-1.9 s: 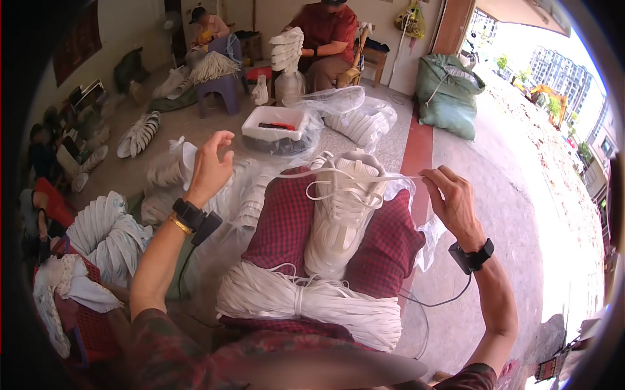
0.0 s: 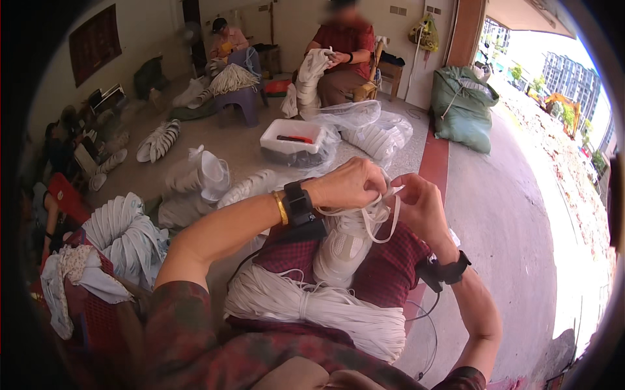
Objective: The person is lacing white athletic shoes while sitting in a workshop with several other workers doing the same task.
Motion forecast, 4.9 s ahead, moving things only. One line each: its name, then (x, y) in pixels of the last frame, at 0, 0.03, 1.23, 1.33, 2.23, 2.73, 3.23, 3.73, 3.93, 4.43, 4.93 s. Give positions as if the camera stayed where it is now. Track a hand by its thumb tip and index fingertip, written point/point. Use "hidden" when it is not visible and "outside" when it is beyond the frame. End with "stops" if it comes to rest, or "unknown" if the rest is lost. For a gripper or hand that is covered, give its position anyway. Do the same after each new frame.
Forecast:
white athletic shoe upper: (347, 239) (346, 239) (346, 229) (348, 230) (346, 234) (344, 233) (351, 223) (348, 228) (349, 228) (353, 223) (379, 207)
flat white shoelace: (372, 213) (372, 212) (342, 196) (343, 196) (337, 194) (335, 196) (356, 198) (350, 199) (352, 199) (356, 197) (389, 185)
left hand: (374, 195)/(378, 194) (375, 195)/(379, 194) (331, 183)/(334, 180) (332, 185)/(334, 182) (338, 190)/(336, 187) (339, 188)/(338, 184) (332, 182)/(330, 183) (323, 199)/(318, 191) (322, 203)/(318, 195) (304, 191)/(320, 165) (311, 193)/(327, 175)
right hand: (390, 200)/(392, 192) (389, 201)/(391, 191) (361, 178)/(359, 159) (368, 167)/(371, 147) (356, 187)/(351, 171) (359, 187)/(354, 175) (411, 173)/(409, 172) (369, 181)/(365, 170) (369, 185)/(366, 172) (376, 174)/(374, 169) (403, 160)/(396, 160)

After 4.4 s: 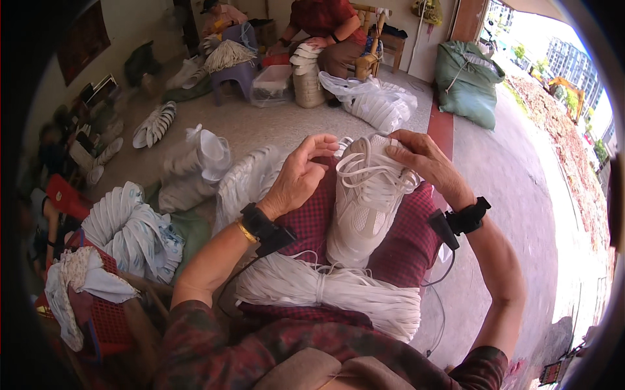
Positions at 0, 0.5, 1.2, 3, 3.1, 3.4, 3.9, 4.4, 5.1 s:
white athletic shoe upper: (367, 200) (396, 183) (371, 196) (423, 227) (429, 228) hidden hidden hidden hidden
flat white shoelace: (370, 173) (405, 160) (375, 184) hidden hidden hidden hidden hidden hidden
white athletic shoe upper: hidden (350, 221) (339, 235) (354, 212) (356, 213) (350, 219) (359, 216) (366, 187) (366, 187)
flat white shoelace: hidden hidden hidden hidden hidden hidden hidden (374, 268) (467, 203)
left hand: (315, 167)/(331, 139) (322, 169)/(338, 148) (326, 180)/(343, 162) (352, 165)/(353, 166) (351, 166)/(353, 166) (353, 169)/(355, 162) (364, 152)/(358, 150) (362, 257)/(364, 251) (442, 204)/(435, 223)
right hand: (392, 149)/(388, 143) (420, 135)/(411, 135) (398, 142)/(398, 145) (428, 233)/(433, 219) (428, 233)/(434, 218) (458, 191)/(455, 188) (366, 274)/(369, 265) (389, 259)/(386, 257) (528, 174)/(517, 199)

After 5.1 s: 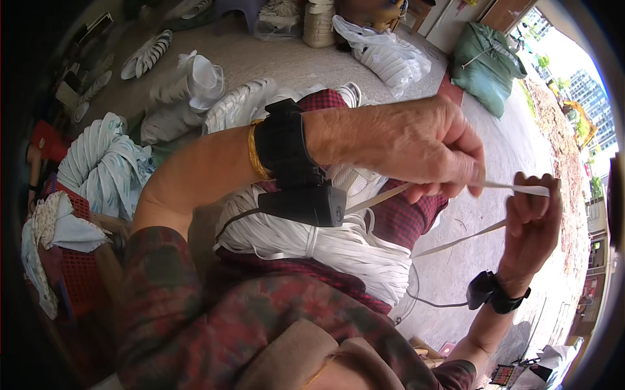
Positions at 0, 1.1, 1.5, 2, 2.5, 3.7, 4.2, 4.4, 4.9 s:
flat white shoelace: (498, 185) (470, 63) (420, 231) (403, 208) hidden hidden hidden hidden hidden
right hand: (557, 180)/(542, 200) (530, 258)/(527, 258) (483, 215)/(481, 213) (419, 223)/(416, 227) (423, 190)/(403, 166) (432, 156)/(430, 162) (422, 149)/(420, 154) stops

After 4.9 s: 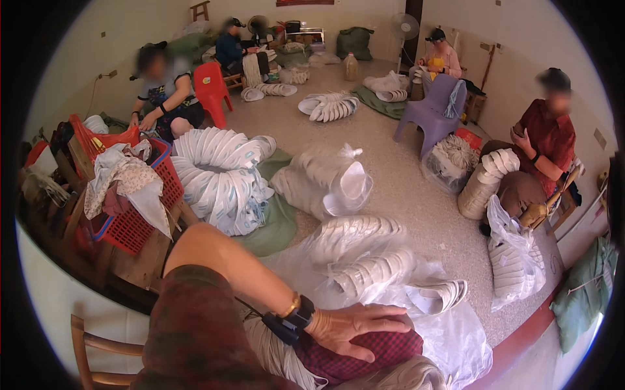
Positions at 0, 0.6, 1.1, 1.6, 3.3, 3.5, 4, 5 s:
white athletic shoe upper: (405, 377) (405, 377) (405, 377) (405, 377) (405, 377) (405, 377) (405, 377) outside
left hand: (370, 362)/(408, 328) (234, 318)/(231, 319) (239, 313)/(237, 315) (250, 319)/(249, 323) unknown

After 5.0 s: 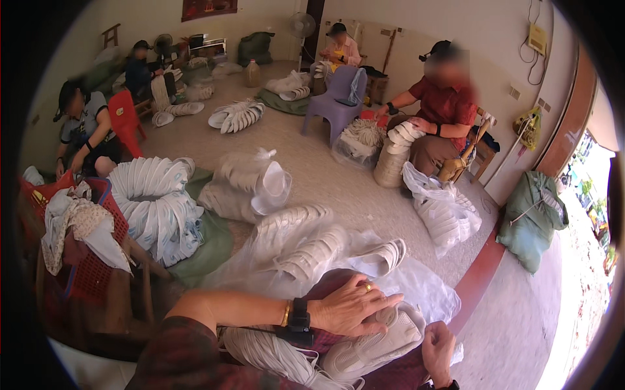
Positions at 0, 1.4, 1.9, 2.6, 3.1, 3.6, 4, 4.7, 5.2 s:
flat white shoelace: hidden hidden hidden hidden hidden hidden hidden (409, 341) (370, 348)
left hand: (383, 328)/(401, 291) (394, 344)/(412, 303) (397, 343)/(417, 299) (402, 323)/(420, 288) (403, 323)/(413, 286) outside outside (324, 291)/(309, 286) (366, 333)/(371, 317)
right hand: (430, 332)/(427, 333) (431, 335)/(437, 336) (463, 335)/(467, 334) (441, 321)/(446, 321) (441, 323)/(440, 320) (438, 344)/(438, 340) (440, 338)/(438, 337) (417, 348)/(413, 350) (378, 356)/(382, 356)

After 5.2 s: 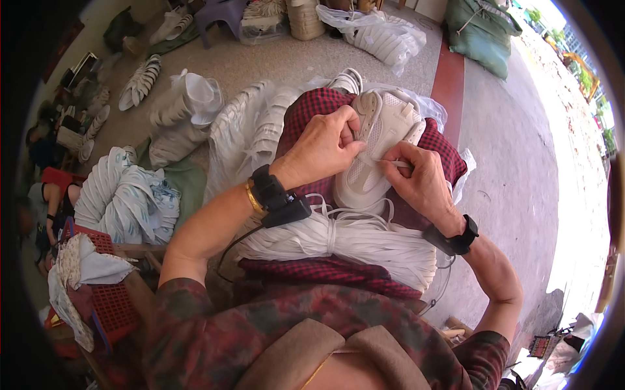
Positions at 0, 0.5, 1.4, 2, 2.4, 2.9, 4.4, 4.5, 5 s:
flat white shoelace: (376, 160) (381, 154) (381, 158) (378, 158) (379, 156) (377, 155) (381, 157) (383, 158) (303, 135)
left hand: (361, 146)/(354, 126) (373, 127)/(373, 95) (358, 153)/(378, 91) (358, 153)/(379, 93) (360, 149)/(380, 90) (360, 148)/(378, 90) (368, 152)/(367, 145) (367, 152)/(366, 145) (64, 95)/(62, 96)
right hand: (390, 163)/(394, 163) (397, 151)/(401, 154) (397, 162)/(398, 163) (393, 163)/(395, 162) (390, 161)/(395, 160) (391, 159)/(398, 160) (387, 166)/(395, 163) (387, 167)/(396, 163) (410, 175)/(415, 157)

